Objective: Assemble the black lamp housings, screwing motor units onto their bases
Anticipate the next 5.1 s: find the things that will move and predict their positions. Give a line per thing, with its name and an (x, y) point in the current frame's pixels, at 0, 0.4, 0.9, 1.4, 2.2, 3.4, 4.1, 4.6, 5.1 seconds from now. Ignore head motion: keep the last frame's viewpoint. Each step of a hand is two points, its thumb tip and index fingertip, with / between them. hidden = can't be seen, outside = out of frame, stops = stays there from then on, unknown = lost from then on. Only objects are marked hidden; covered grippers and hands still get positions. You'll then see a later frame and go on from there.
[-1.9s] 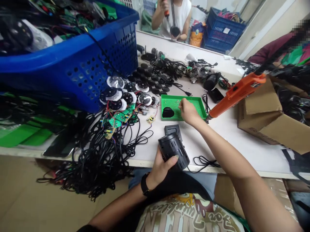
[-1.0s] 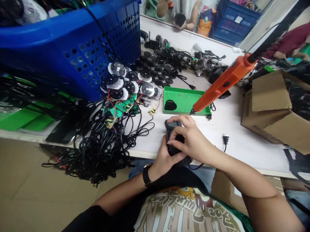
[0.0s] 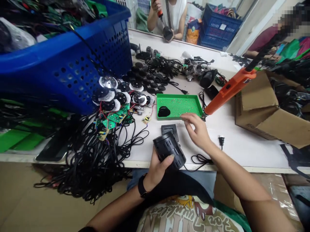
black cylindrical lamp housing: (170, 151) (170, 151) (171, 149) (175, 145) (176, 145) (164, 143) (166, 146) (168, 152) (171, 150)
orange electric screwdriver: (230, 90) (230, 90) (230, 90) (230, 90) (230, 90) (249, 134) (244, 134) (250, 134) (242, 125)
right hand: (186, 123)/(177, 118) (179, 112)/(179, 112) (181, 159)/(178, 158) (182, 169)/(179, 172) (209, 152)/(221, 141) (224, 138)/(214, 133) (204, 139)/(199, 130) (219, 132)/(211, 121) (221, 125)/(210, 121)

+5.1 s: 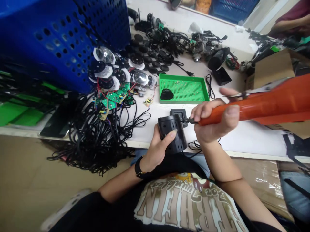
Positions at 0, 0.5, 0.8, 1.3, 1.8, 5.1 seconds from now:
black cylindrical lamp housing: (172, 133) (166, 127) (167, 128) (172, 134) (174, 137) (184, 135)
orange electric screwdriver: (259, 106) (227, 144) (225, 134) (241, 125) (247, 117) (238, 69)
left hand: (174, 130)/(168, 124) (169, 122)/(162, 121) (171, 123)/(166, 122) (178, 132)/(168, 126) (182, 135)/(173, 129) (196, 149)/(184, 125)
right hand: (236, 104)/(221, 101) (202, 150)/(194, 130) (195, 142)/(187, 126) (216, 124)/(207, 109) (200, 124)/(197, 115) (188, 118)/(189, 128)

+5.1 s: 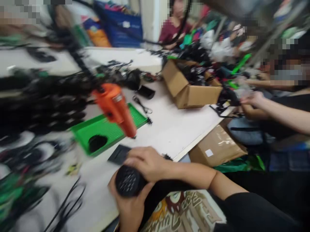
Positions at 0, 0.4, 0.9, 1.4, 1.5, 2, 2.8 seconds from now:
black cylindrical lamp housing: (130, 181) (126, 186) (112, 202) (108, 208) (110, 208) (102, 208) (95, 208)
orange electric screwdriver: (115, 108) (115, 108) (113, 127) (113, 183) (111, 172) (128, 118) (112, 99)
left hand: (154, 178)/(127, 168) (124, 190)/(118, 175) (97, 206)/(110, 179) (102, 199)/(100, 195) (105, 196)/(102, 196) (75, 215)/(103, 188) (56, 218)/(108, 177)
right hand: (119, 163)/(132, 168) (143, 136)/(144, 125) (89, 145)/(92, 143) (80, 201)/(86, 182) (81, 192)/(92, 181) (102, 125)/(112, 113) (108, 128)/(113, 102)

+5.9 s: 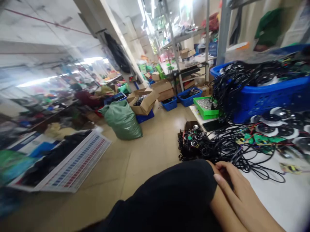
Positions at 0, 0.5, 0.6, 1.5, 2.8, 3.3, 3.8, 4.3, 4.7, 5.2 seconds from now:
right hand: (216, 173)/(214, 171) (226, 178)/(226, 183) (277, 184)/(262, 175) outside unknown

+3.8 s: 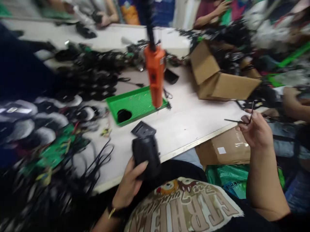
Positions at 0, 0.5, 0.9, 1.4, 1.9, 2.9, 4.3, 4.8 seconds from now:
black cylindrical lamp housing: (146, 157) (161, 176) (169, 180) (171, 177) (172, 179) (151, 162) (148, 178) (142, 177)
black U-shaped metal bracket: (245, 120) (164, 148) (184, 150) (180, 158) (180, 162) (157, 143) (155, 159) (151, 157)
left hand: (147, 163)/(145, 151) (165, 196)/(166, 163) (174, 200)/(174, 164) (176, 196)/(173, 159) (178, 196)/(171, 159) (142, 160)/(155, 148) (141, 184)/(145, 155) (140, 188)/(139, 153)
right hand: (247, 114)/(242, 111) (173, 153)/(167, 147) (188, 153)/(179, 143) (183, 162)/(173, 156) (184, 164)/(172, 161) (169, 164)/(160, 159) unknown

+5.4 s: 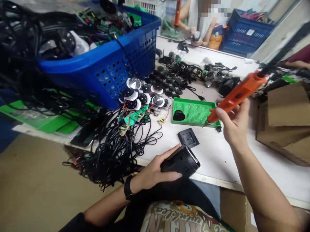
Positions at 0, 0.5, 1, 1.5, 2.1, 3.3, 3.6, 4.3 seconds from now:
black cylindrical lamp housing: (180, 164) (175, 164) (175, 164) (178, 158) (193, 157) (190, 174) (190, 183) (197, 216)
orange electric screwdriver: (237, 95) (222, 78) (214, 80) (240, 78) (263, 110) (257, 144) (254, 154) (253, 185)
black U-shaped metal bracket: (193, 155) (190, 155) (189, 155) (191, 150) (204, 150) (201, 166) (202, 172) (214, 213)
left hand: (178, 176)/(180, 145) (168, 175)/(174, 145) (165, 179)/(174, 146) (175, 171)/(178, 142) (197, 174)/(195, 142) (193, 192)/(193, 157) (192, 202)/(195, 167) (191, 231)/(200, 211)
right hand: (218, 109)/(233, 94) (208, 78)/(212, 81) (200, 81)/(203, 82) (220, 77)/(219, 79) (244, 108)/(231, 107) (226, 143)/(222, 137) (256, 146)/(243, 140) (229, 186)/(223, 174)

